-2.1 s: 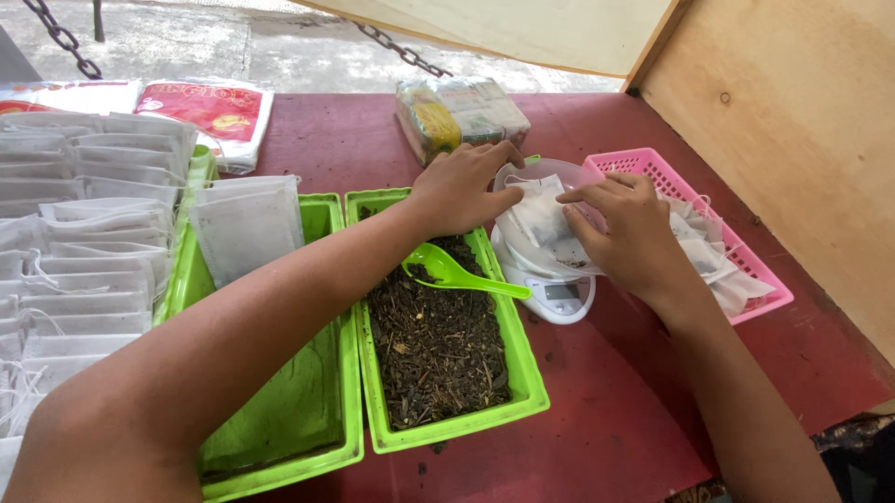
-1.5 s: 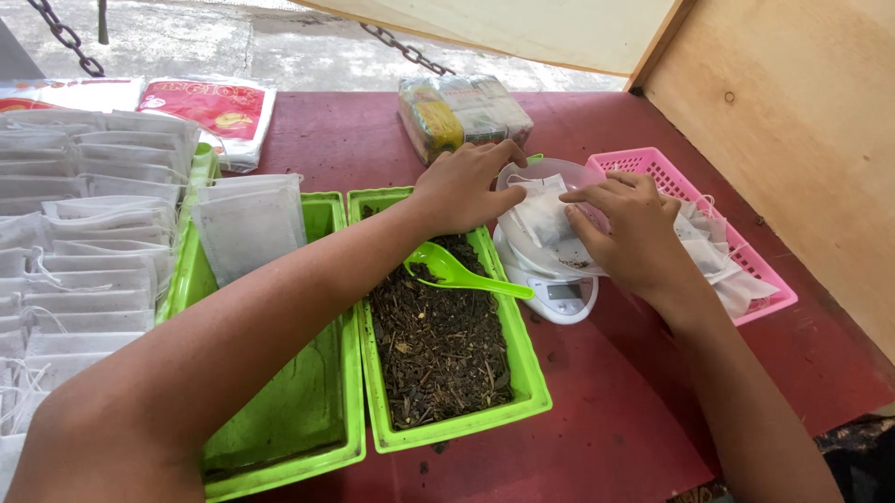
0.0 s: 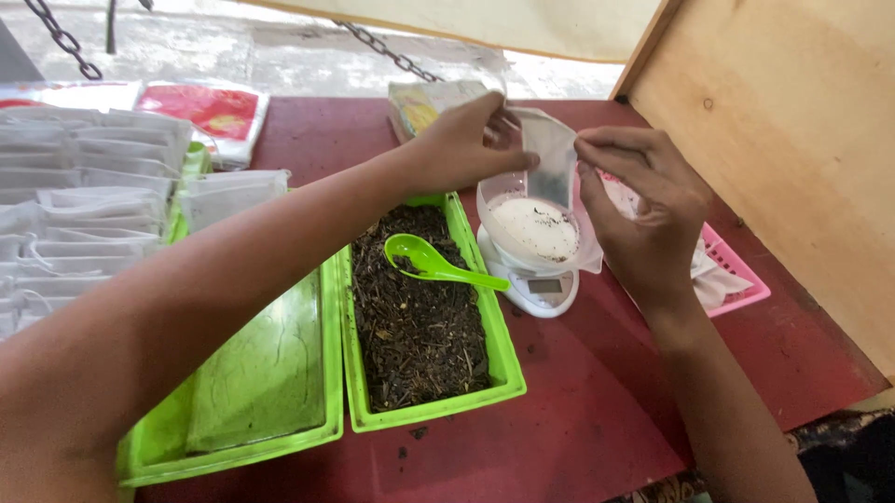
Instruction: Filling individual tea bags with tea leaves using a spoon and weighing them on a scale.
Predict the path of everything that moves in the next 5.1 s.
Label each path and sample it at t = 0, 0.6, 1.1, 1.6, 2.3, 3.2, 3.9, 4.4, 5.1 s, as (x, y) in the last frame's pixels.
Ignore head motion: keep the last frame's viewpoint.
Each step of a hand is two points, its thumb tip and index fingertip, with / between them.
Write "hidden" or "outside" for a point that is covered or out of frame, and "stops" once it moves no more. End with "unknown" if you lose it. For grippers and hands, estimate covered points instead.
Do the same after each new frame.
filled white tea bag: (547, 156) (284, 281) (209, 277) (226, 274) (215, 250) stops
empty white drawstring tea bag: hidden hidden hidden hidden hidden (673, 192) (424, 205) (400, 271) (433, 255)
left hand: (539, 164)/(513, 136) (282, 242)/(263, 231) (185, 272)/(178, 264) (210, 265)/(208, 226) (542, 229)/(552, 192) (655, 165)/(666, 159) (430, 200)/(420, 156) (391, 225)/(403, 231) (402, 265)/(389, 257)
right hand: (581, 161)/(576, 144) (337, 269)/(345, 195) (257, 262)/(264, 238) (319, 228)/(296, 170) (671, 216)/(659, 207) (720, 167)/(715, 179) (491, 260)/(509, 219) (475, 288)/(457, 282) (472, 278)/(510, 266)

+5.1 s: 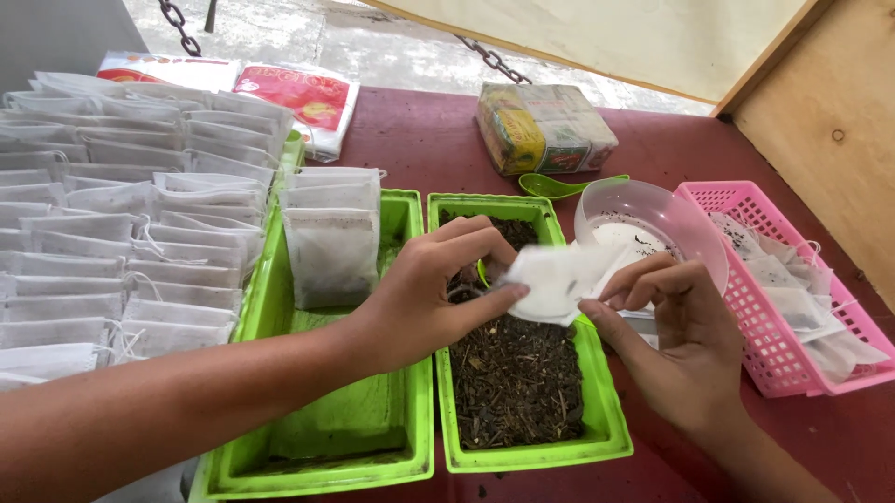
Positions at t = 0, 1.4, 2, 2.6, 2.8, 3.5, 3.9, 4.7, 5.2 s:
empty white drawstring tea bag: (555, 282) (546, 301) (542, 307) (521, 283) (525, 282) (547, 272) (553, 279) (537, 325) (531, 323)
left hand: (526, 291)/(511, 279) (522, 298)/(542, 289) (526, 312)/(523, 295) (536, 299)/(519, 285) (534, 297)/(527, 282) (513, 257)/(486, 295) (528, 293)/(508, 214) (534, 369)/(584, 284) (525, 360)/(561, 289)
right hand: (588, 309)/(641, 306) (572, 321)/(573, 305) (571, 320)/(597, 277) (569, 339)/(634, 228) (579, 328)/(637, 210) (562, 345)/(622, 263) (600, 299)/(596, 282) (561, 355)/(595, 297) (579, 346)/(609, 307)

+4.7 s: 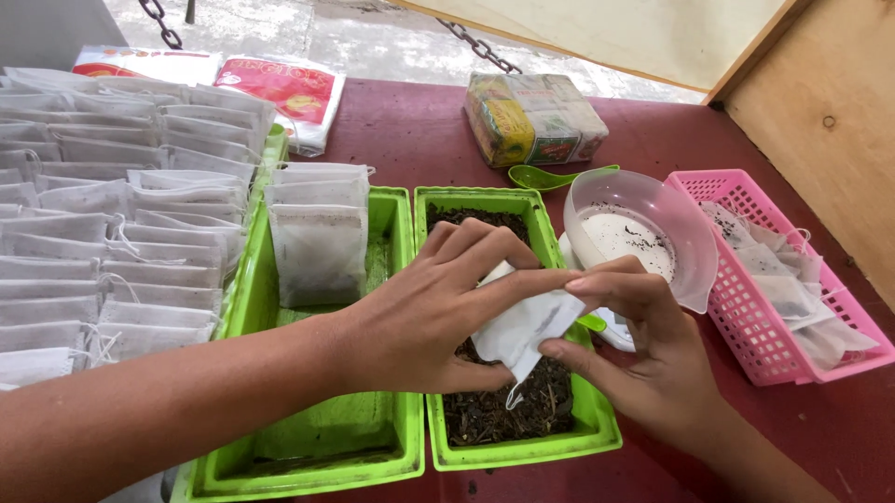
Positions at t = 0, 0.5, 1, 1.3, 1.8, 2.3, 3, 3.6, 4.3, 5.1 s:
empty white drawstring tea bag: (524, 321) (518, 319) (526, 314) (531, 298) (531, 281) (544, 279) (543, 298) (534, 306) (535, 314) (524, 309)
left hand: (522, 366)/(570, 279) (513, 357)/(547, 284) (531, 355)/(552, 288) (529, 348)/(571, 258) (509, 338)/(559, 219) (481, 305)/(551, 230) (515, 345)/(579, 240) (503, 341)/(569, 260) (506, 337)/(569, 264) (510, 332)/(543, 279)
right hand: (550, 351)/(583, 292) (567, 341)/(597, 302) (564, 313)/(584, 322) (567, 310)/(559, 303) (567, 302)/(563, 297) (562, 320)/(575, 285) (556, 325)/(563, 301) (548, 336)/(556, 305) (546, 333)/(548, 322) (572, 302)/(582, 265)

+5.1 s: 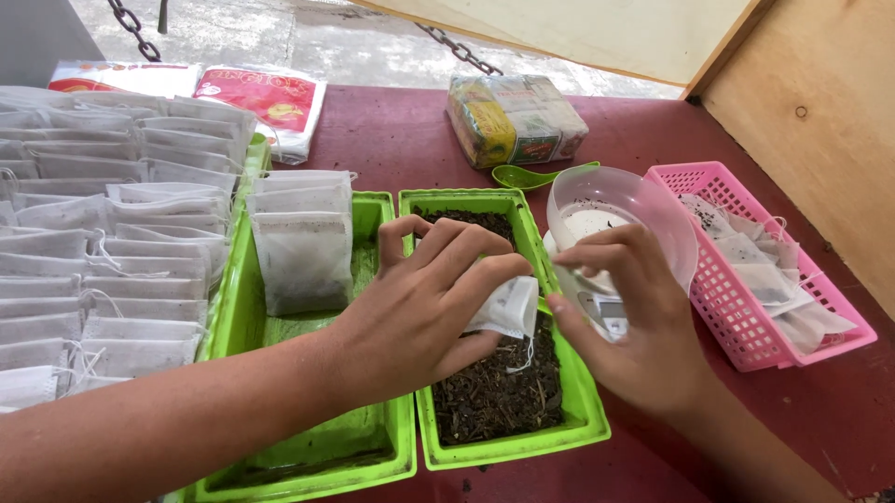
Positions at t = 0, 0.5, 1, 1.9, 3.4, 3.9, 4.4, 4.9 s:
empty white drawstring tea bag: (505, 306) (500, 303) (482, 273) (482, 271) (454, 234) stops
bright green plastic spoon: (544, 306) (542, 269) (528, 237) hidden (488, 341) (486, 324) (477, 327) (499, 316)
left hand: (493, 330)/(522, 275) (491, 327)/(509, 271) (485, 300)/(483, 244) (486, 287)/(490, 239) (447, 261)/(452, 213) (447, 258)/(451, 215) (444, 249)/(444, 212) (445, 253)/(444, 214)
right hand: (552, 297)/(560, 261) (564, 284)/(552, 260) (585, 261)/(566, 250) (568, 287)/(546, 269) (548, 335)/(538, 330) (547, 325)/(532, 316) (530, 333)/(521, 318) (565, 308)/(551, 291)

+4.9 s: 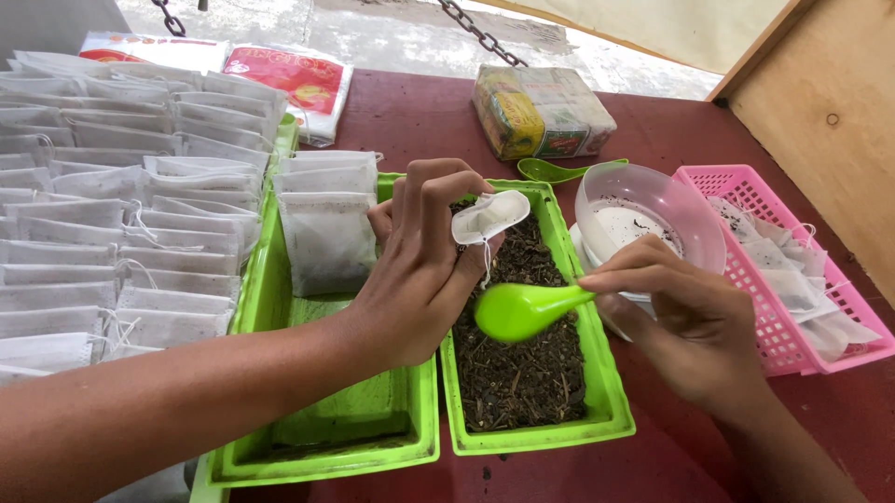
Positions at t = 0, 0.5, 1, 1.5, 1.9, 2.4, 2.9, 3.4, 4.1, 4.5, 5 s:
empty white drawstring tea bag: (488, 219) (500, 233) (507, 246) (509, 252) (507, 252) (510, 252) (504, 243) (499, 238) stops
bright green plastic spoon: (533, 307) (547, 320) (590, 311) (597, 370) (599, 339) (575, 328) (550, 309) (556, 282) stops
left hand: (483, 241)/(485, 201) (485, 263)/(504, 211) (500, 275)/(519, 221) (503, 281)/(523, 228) (499, 284)/(521, 231) (499, 279)/(528, 225) (488, 283)/(528, 198) (490, 278)/(520, 193) (492, 274)/(513, 208) stops
right hand: (599, 303)/(587, 285) (601, 294)/(581, 298) (670, 279)/(660, 271) (652, 330)/(643, 346) (667, 296)/(656, 310) (634, 318)/(615, 321) (590, 331)/(572, 326) (605, 305)/(577, 306) (619, 285)/(595, 290) (602, 278)/(584, 254) (593, 282)/(565, 256)

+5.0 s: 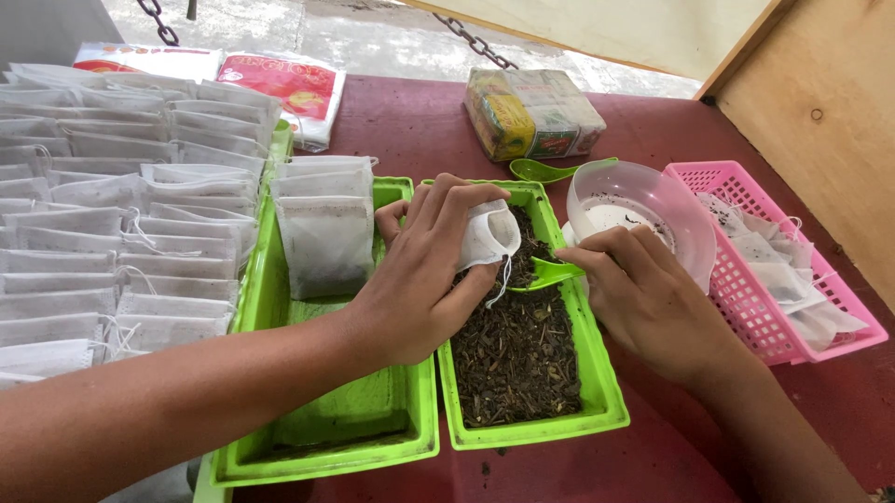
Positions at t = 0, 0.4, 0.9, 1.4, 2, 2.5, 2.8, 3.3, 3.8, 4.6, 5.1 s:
bright green plastic spoon: (548, 274) (554, 259) (559, 253) (552, 294) (557, 292) (557, 288) (555, 288) (546, 288) (565, 288) (543, 285) (534, 271)
right hand: (588, 279)/(559, 254) (594, 277)/(569, 243) (608, 274)/(581, 242) (585, 299)/(560, 272) (611, 280)/(579, 269) (598, 282)/(575, 262) (583, 294)/(571, 270) (594, 289)/(579, 277) (599, 290)/(599, 281) (587, 304)/(577, 288) (575, 301)/(568, 293)

